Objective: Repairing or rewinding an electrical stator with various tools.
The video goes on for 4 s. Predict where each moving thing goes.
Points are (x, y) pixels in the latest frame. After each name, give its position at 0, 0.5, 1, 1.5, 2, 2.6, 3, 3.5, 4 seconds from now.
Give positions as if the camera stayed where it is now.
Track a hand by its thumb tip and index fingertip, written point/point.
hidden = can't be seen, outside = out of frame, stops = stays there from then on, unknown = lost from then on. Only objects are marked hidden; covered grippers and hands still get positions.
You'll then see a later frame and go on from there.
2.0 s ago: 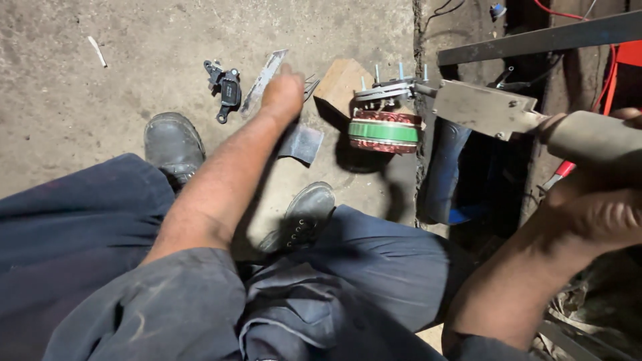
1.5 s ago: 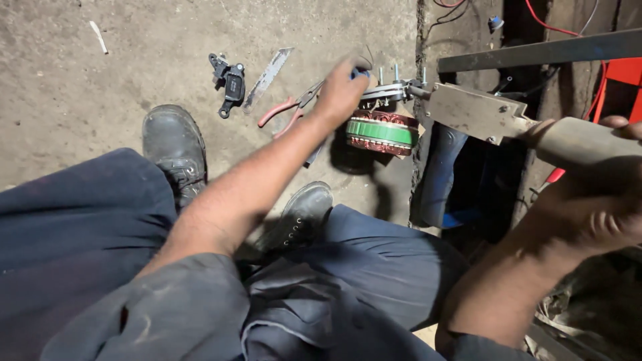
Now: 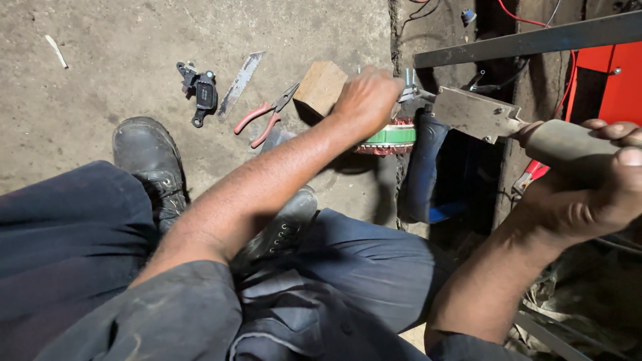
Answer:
large soldering iron: (529, 133) (537, 141) (529, 137) (529, 139) (526, 139) (533, 135) (535, 138) (560, 142) (568, 148)
left hand: (391, 102)/(388, 96) (383, 101)/(390, 99) (403, 101)/(403, 92) (398, 100)/(395, 97) (401, 101)/(399, 99) (399, 101)/(399, 99) (401, 102)/(402, 98) (405, 106)/(406, 101) (405, 107)/(406, 102)
right hand: (630, 160)/(622, 144) (630, 172)/(630, 152) (621, 169)/(623, 152) (623, 173)/(623, 156) (620, 175)/(619, 156) (628, 173)/(618, 164) (630, 169)/(621, 161) (622, 158)/outside (614, 151)/outside

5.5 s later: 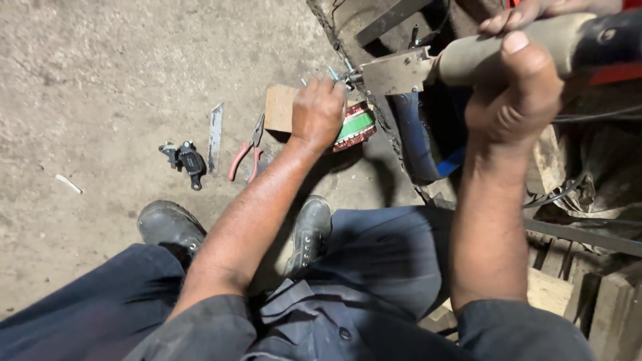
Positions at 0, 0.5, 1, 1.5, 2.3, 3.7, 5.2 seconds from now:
large soldering iron: (461, 62) (457, 70) (452, 64) (462, 57) (471, 56) (446, 74) (447, 71)
left hand: (341, 97)/(338, 95) (339, 97)/(337, 96) (341, 94)/(337, 92) (340, 93)/(335, 94) (334, 96)/(333, 96) (330, 94)/(332, 95) (328, 92)/(331, 94)
right hand: (519, 45)/(542, 6) (519, 53)/(502, 37) (522, 52)/(492, 57) (557, 31)/(549, 48) (575, 29)/(565, 35) (502, 66)/(516, 25) (504, 62)/(507, 23)

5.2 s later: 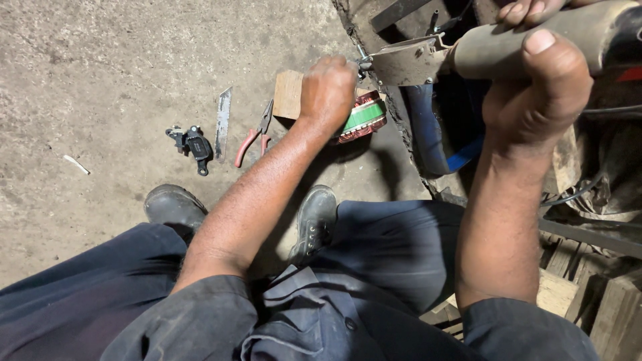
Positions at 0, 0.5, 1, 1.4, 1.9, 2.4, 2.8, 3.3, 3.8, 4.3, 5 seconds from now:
large soldering iron: (473, 53) (472, 52) (477, 51) (481, 50) (481, 48) (480, 46) (475, 43) (469, 44) (466, 48) (479, 50) (479, 41)
red-handled needle-nose pliers: (260, 131) (260, 131) (260, 131) (260, 131) (260, 131) (260, 131) (260, 131) (268, 121) (265, 119) (278, 121) (251, 39)
left hand: (342, 75)/(345, 77) (338, 73)/(341, 76) (269, 76)/(265, 78) (267, 94)/(263, 99) (248, 99)/(237, 104) (247, 102)/(233, 93) (253, 116)/(237, 115) (267, 132)/(253, 132) (256, 132)/(249, 129) (225, 125)/(232, 110) (247, 8)/outside
right hand: (539, 44)/(546, 0) (535, 46)/(538, 9) (540, 45)/(539, 14) (559, 43)/(565, 12) (550, 41)/(551, 9) (547, 38)/(541, 9) (546, 33)/(532, 9) (538, 35)/(534, 1) (538, 36)/(521, 13) (547, 38)/(531, 16) (546, 35)/(498, 39)

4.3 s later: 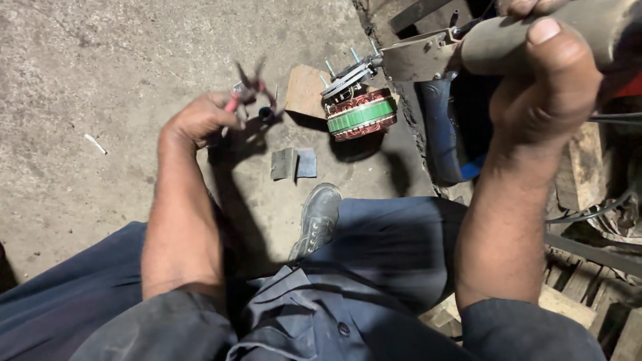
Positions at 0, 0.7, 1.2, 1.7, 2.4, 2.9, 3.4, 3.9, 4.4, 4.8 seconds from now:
large soldering iron: (480, 48) (481, 40) (482, 36) (475, 44) (475, 48) (486, 44) (496, 44) (495, 10) outside (483, 6)
red-handled needle-nose pliers: (244, 94) (250, 37) (289, 29) (362, 73) (341, 72) (359, 75) (341, 43) outside outside outside
left hand: (238, 124)/(245, 111) (254, 10)/outside (292, 46)/(292, 40) (330, 84)/(320, 81) (340, 74)/(334, 86) (337, 78)/(331, 91) (330, 79)/(320, 83) (328, 78)/(320, 85) (321, 78)/(301, 91) (303, 100)/(308, 105)
right hand: (549, 35)/(533, 13) (548, 31)/(501, 37) (554, 31)/(510, 37) (539, 37)/(496, 44) (545, 38)/(520, 11) (565, 36)/(542, 12) (569, 23)/outside outside outside outside

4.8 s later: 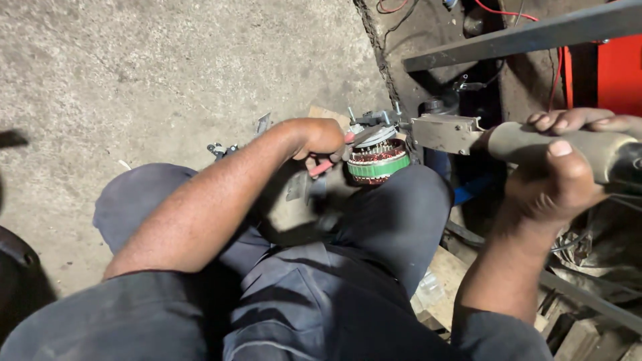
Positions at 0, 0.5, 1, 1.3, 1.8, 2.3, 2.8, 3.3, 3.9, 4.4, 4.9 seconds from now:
large soldering iron: (506, 141) (501, 134) (504, 136) (502, 130) (497, 125) (491, 121) (497, 118) (499, 119) (506, 115) (514, 117) (513, 123)
red-handled needle-nose pliers: (350, 139) (341, 146) (327, 160) (338, 156) (284, 149) (314, 143) (272, 151) (278, 145) (293, 141) (305, 144) (321, 134)
left hand: (335, 160)/(338, 162) (347, 165)/(357, 163) (342, 156)/(353, 157) (355, 165)/(370, 157) (351, 148)/(353, 153) (362, 147)/(367, 147) (354, 146)/(346, 149) (359, 141)/(355, 151) (365, 136)/(366, 146) (372, 132)/(370, 139) (369, 139)/(367, 143)
right hand: (562, 146)/(599, 133) (571, 142)/(602, 121) (570, 138)/(600, 116) (574, 133)/(592, 114) (579, 123)/(579, 112) (568, 117)/(573, 102) (580, 109)/(578, 97) (585, 103)/(583, 94) (575, 102)/(606, 82) (587, 108)/(625, 84) (575, 115)/(624, 98)

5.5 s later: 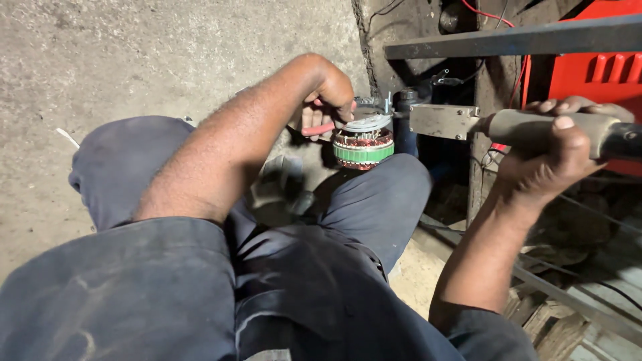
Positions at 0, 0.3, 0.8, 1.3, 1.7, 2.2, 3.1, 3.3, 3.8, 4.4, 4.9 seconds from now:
large soldering iron: (504, 126) (497, 126) (494, 129) (491, 134) (496, 131) (494, 131) (489, 132) (487, 132) (487, 135) (486, 136) (502, 134)
red-handled needle-nose pliers: (339, 117) (317, 45) (337, 82) stops
flat metal blade: (237, 90) (238, 85) (240, 79) (306, 76) (366, 109) (360, 109) (370, 119) (368, 120) (374, 118) (365, 109) (271, 42)
left hand: (348, 119)/(342, 122) (301, 62)/(302, 63) (248, 89)/(235, 88) (294, 80)/(301, 66) (352, 120)/(360, 109) (352, 118)/(355, 113) (358, 128)/(355, 117) (356, 126)/(354, 116) (360, 126)/(360, 118) (355, 119)/(351, 105) (273, 50)/(264, 40)
right hand: (563, 123)/(597, 111) (566, 125)/(569, 115) (551, 132)/(564, 122) (547, 138)/(572, 127) (547, 132)/(577, 123) (554, 135)/(576, 122) (547, 135)/(568, 123) (547, 135)/(569, 121) (546, 139)/(568, 124) (549, 141)/(569, 128) (545, 135)/(578, 130)

